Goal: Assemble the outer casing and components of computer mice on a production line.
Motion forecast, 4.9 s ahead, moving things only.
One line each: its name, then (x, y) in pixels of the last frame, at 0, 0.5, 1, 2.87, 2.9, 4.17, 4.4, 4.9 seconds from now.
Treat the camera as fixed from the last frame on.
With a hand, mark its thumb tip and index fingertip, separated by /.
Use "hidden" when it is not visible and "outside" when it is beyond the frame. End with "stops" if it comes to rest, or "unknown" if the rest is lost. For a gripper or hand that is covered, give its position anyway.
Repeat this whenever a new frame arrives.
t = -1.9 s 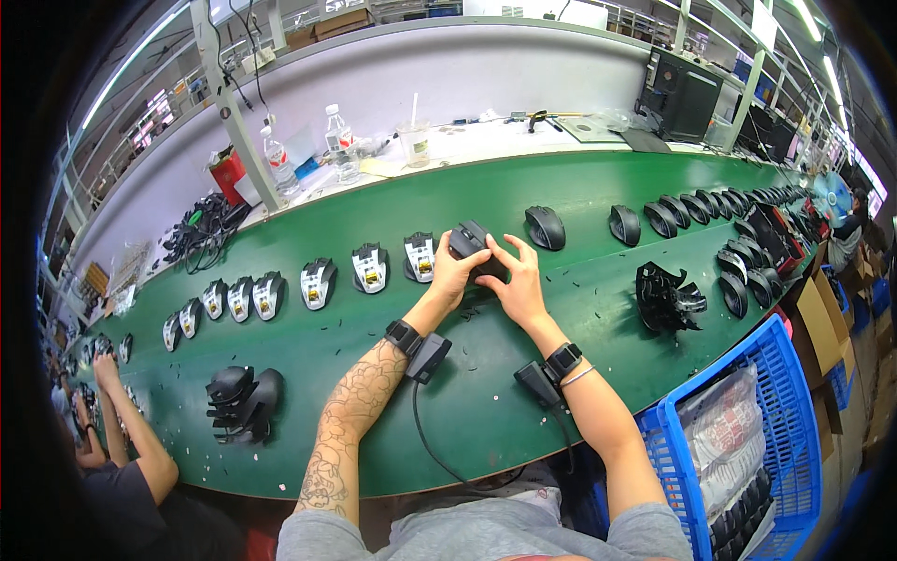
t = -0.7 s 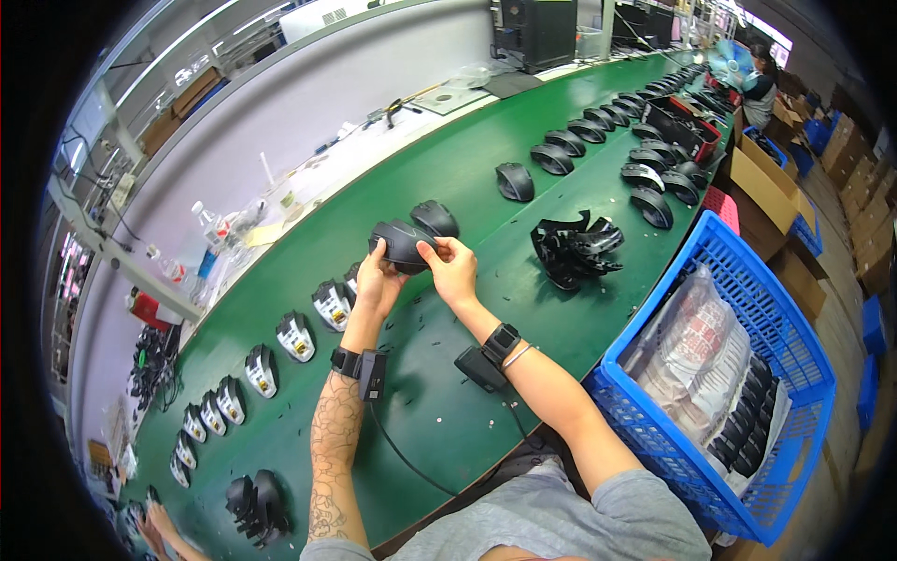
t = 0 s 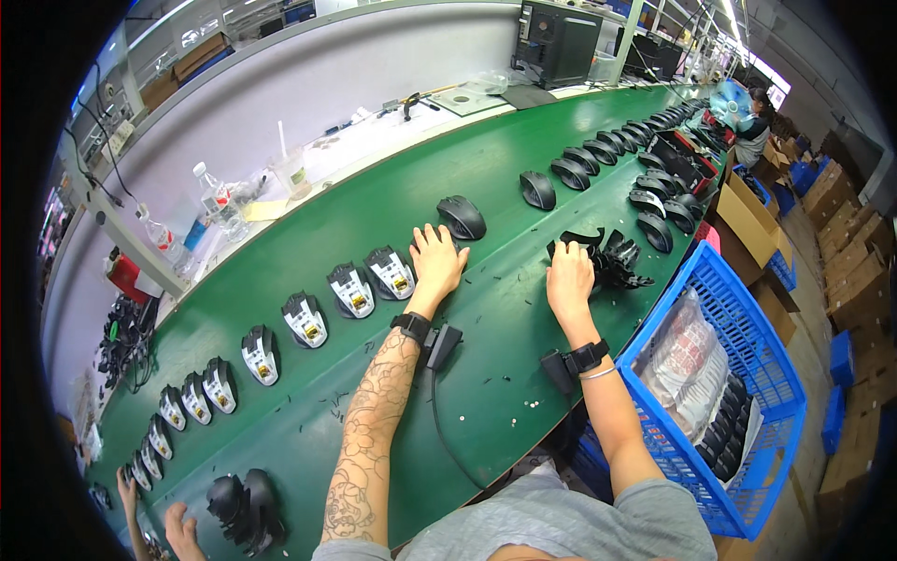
black computer mouse: (433, 252) (446, 243) (461, 232) stops
black mouse top cover: (568, 247) (556, 256) (453, 287) (381, 290) (386, 288) (470, 251) (449, 252) (452, 243)
open mouse body with white insert: (390, 272) (390, 272) (390, 272) (417, 286) (418, 285) (430, 254) hidden hidden
left hand: (465, 251)/(439, 226) (473, 248)/(445, 221) (477, 258)/(482, 246) (403, 261)/(414, 256) (407, 263)/(415, 257) (414, 238)/(421, 234) (413, 224)/(411, 210) (438, 247)/(425, 228)
right hand: (560, 260)/(560, 257) (545, 258)/(560, 246) (493, 256)/(490, 243) (426, 297)/(440, 256) (426, 297)/(440, 256) (508, 235)/(521, 224) (525, 239)/(542, 214) (537, 235)/(546, 210)

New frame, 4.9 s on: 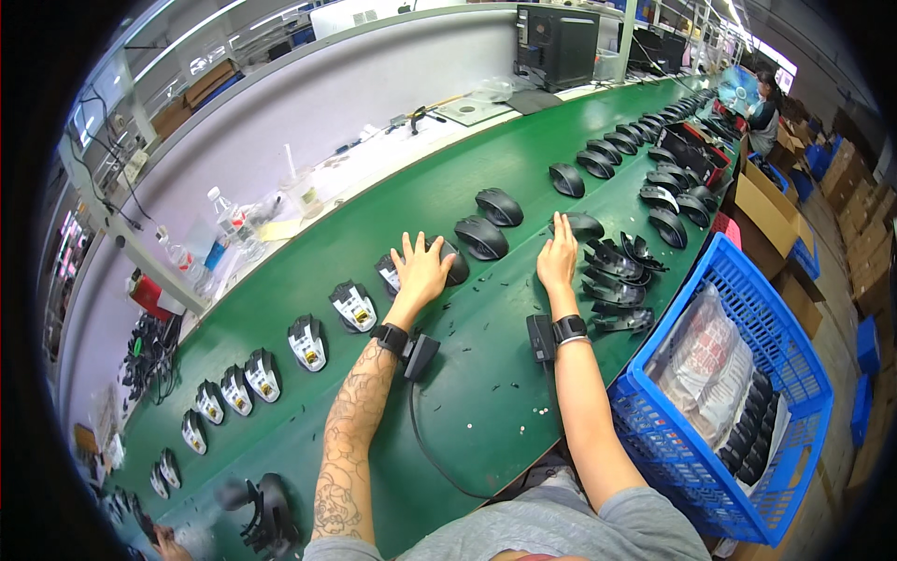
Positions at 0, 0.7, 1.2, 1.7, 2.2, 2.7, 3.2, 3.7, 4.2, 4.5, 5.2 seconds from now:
black mouse top cover: (579, 227) (458, 243) (438, 244) (443, 266) (450, 247) (445, 255) (437, 264) (417, 266) (429, 270) (439, 259) (443, 256)
open mouse body with white insert: (390, 272) (390, 272) (390, 272) (390, 272) (422, 268) (417, 265) (432, 275) (417, 274) (427, 279) (435, 269) hidden
left hand: (452, 258)/(439, 240) (463, 255)/(439, 240) (428, 247)/(430, 246) (431, 253)/(431, 244) (439, 265)/(398, 246) (405, 248)/(407, 249) (409, 251)/(426, 246) (435, 265)/(406, 246) (400, 254)/(414, 251) (421, 251)/(428, 247) (489, 240)/(486, 209)
right hand: (551, 241)/(558, 215) (503, 244)/(496, 224) (455, 272)/(459, 227) (448, 285)/(445, 247) (461, 267)/(460, 235) (445, 277)/(463, 239) (439, 282)/(457, 250) (449, 263)/(451, 248) (463, 259)/(457, 268) (470, 253)/(460, 264) (450, 278)/(455, 247)

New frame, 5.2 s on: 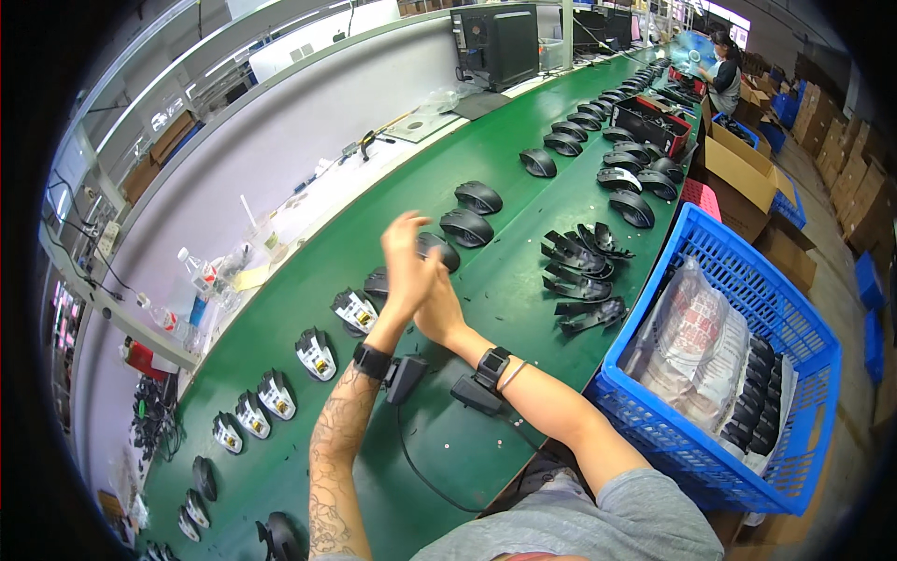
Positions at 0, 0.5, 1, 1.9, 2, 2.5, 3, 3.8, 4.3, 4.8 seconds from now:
black mouse top cover: (591, 316) (593, 318) (478, 265) (380, 301) (383, 292) (388, 291) (368, 291) (346, 321) (346, 318) (357, 313)
open mouse body with white insert: (355, 311) (355, 311) (355, 311) (355, 311) (355, 311) (382, 288) (347, 301) (349, 328) (349, 326) (359, 322)
left hand: (434, 257)/(425, 227) (562, 347)/(576, 328) (444, 263)/(454, 269) (369, 280)/(378, 280) (365, 272)/(366, 272) (394, 286)/(359, 274) (354, 286)/(347, 277) (375, 315)/(344, 301) (361, 316)/(342, 300) (325, 292)/(347, 289)
right hand: (404, 301)/(403, 270) (391, 324)/(388, 298) (395, 317)/(395, 294) (389, 310)/(385, 271) (390, 305)/(385, 266) (395, 294)/(390, 273) (382, 305)/(376, 263) (378, 336)/(366, 296) (386, 302)/(381, 305) (384, 298)/(381, 305)

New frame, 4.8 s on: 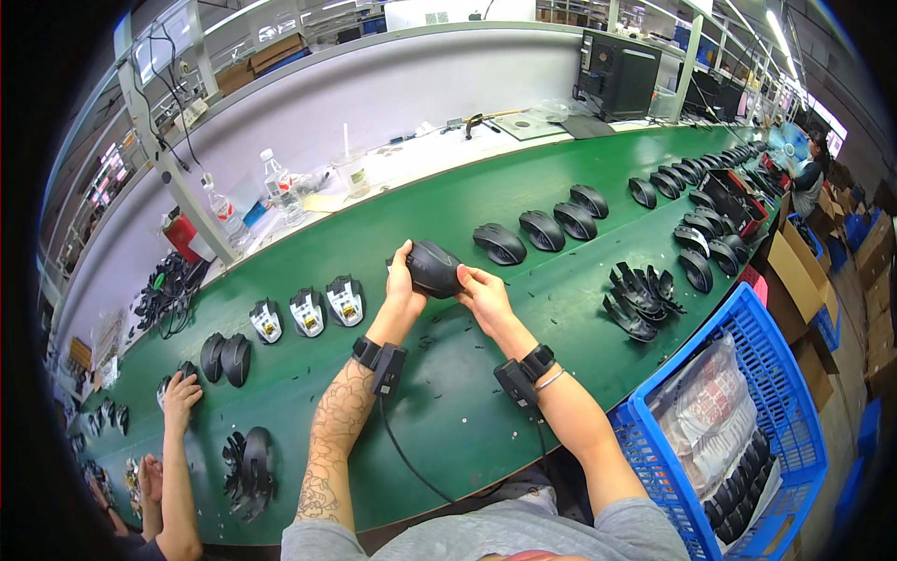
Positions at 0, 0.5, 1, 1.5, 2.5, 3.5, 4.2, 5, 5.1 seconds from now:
black mouse top cover: (435, 268) (461, 262) (450, 255) (470, 252) stops
black mouse top cover: (629, 318) (629, 318) (629, 318) (623, 320) (490, 251) (450, 265) (473, 253) (433, 276) (436, 276)
open mouse body with white insert: (432, 278) (457, 272) (444, 263) hidden hidden hidden hidden hidden hidden
open mouse body with white insert: (389, 276) (389, 276) (389, 276) (389, 276) (389, 276) hidden (444, 258) (429, 287) (432, 287)
left hand: (405, 240)/(425, 246) (447, 245)/(455, 248) (440, 243)/(428, 237) (597, 301)/(610, 298) (461, 215)/(460, 221) (451, 248)/(457, 251) (452, 260)/(424, 234) (411, 260)/(436, 254) (418, 262)/(436, 256)
right hand: (462, 265)/(454, 271) (490, 253)/(474, 265) (491, 257)/(490, 246) (469, 278)/(463, 255) (494, 250)/(509, 222) (461, 276)/(472, 237) (474, 268)/(479, 247) (439, 299)/(451, 260) (440, 298)/(452, 259)

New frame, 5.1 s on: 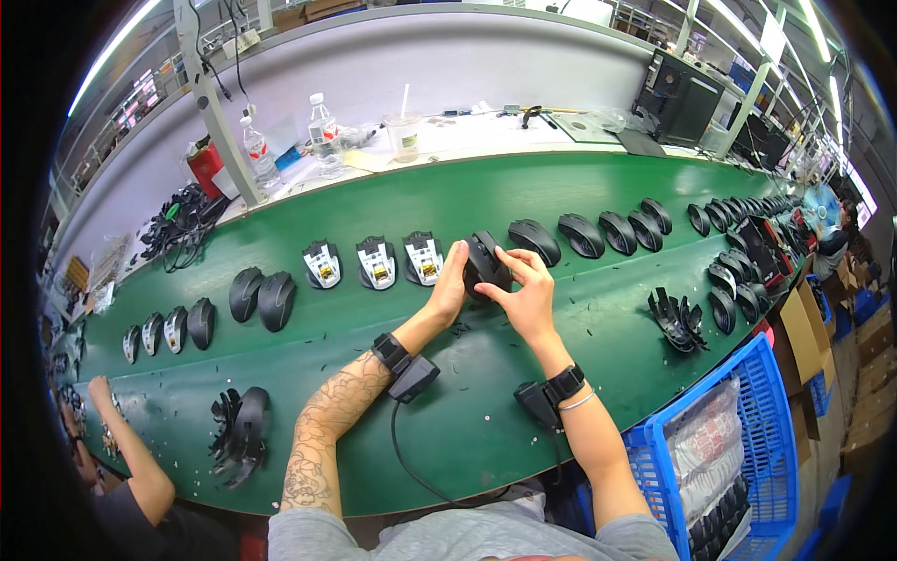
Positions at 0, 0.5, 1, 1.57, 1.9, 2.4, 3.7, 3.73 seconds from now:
black mouse top cover: (486, 264) (490, 261) (468, 252) (463, 261) (466, 266) (485, 258) hidden hidden
open mouse body with white insert: (475, 273) (482, 269) (463, 260) (458, 270) (460, 275) (480, 267) hidden hidden
left hand: (464, 244)/(481, 241) (473, 245)/(476, 240) (480, 256)/(458, 226) (436, 227)/(457, 236) (438, 232)/(457, 239) (470, 237)/(474, 240) (660, 316)/(658, 306) (661, 313)/(657, 305)
right hand: (480, 286)/(500, 248) (478, 287)/(498, 246) (502, 264)/(494, 261) (491, 268)/(485, 270) (500, 266)/(488, 273) (513, 254)/(500, 268) (533, 270)/(537, 250) (537, 287)/(542, 267)

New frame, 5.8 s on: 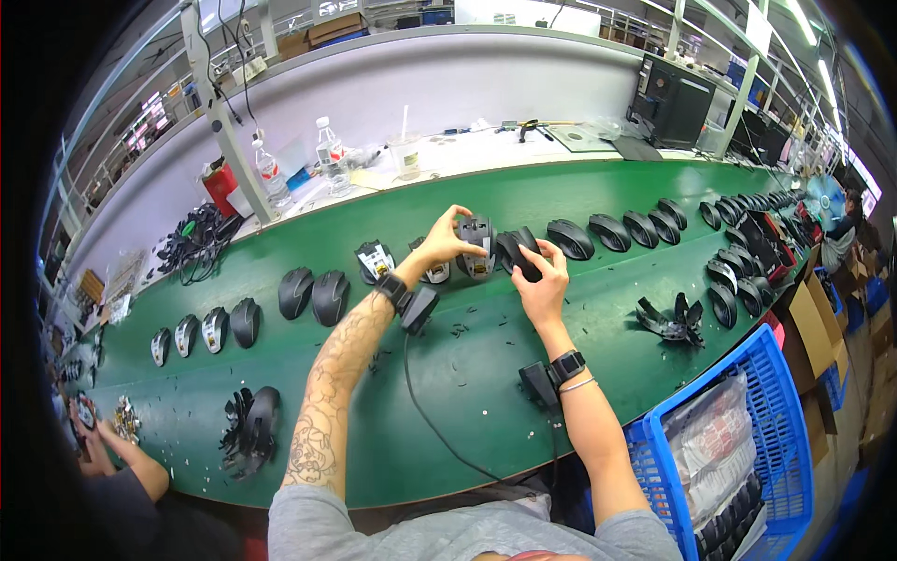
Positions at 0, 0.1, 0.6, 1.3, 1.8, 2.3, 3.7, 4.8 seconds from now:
black mouse top cover: (521, 252) (511, 253) (479, 271) (458, 266) (461, 267) (478, 267) (493, 252) hidden
black mouse top cover: hidden hidden hidden (652, 320) (652, 320) (652, 320) (652, 320) (464, 270)
open mouse body with white insert: (475, 247) (464, 249) (469, 279) (456, 275) (458, 275) (475, 275) hidden hidden
left hand: (489, 249)/(476, 223) (472, 248)/(466, 233) (453, 251)/(465, 250) (468, 267)/(445, 243) (463, 265)/(450, 245) (456, 250)/(471, 257) (621, 325)/(649, 306) (480, 254)/(477, 232)
right hand: (524, 270)/(528, 248) (509, 268)/(519, 238) (473, 287)/(494, 259) (485, 268)/(491, 252) (500, 269)/(491, 281) (509, 261)/(498, 278) (473, 289)/(483, 272) (470, 289)/(479, 241)

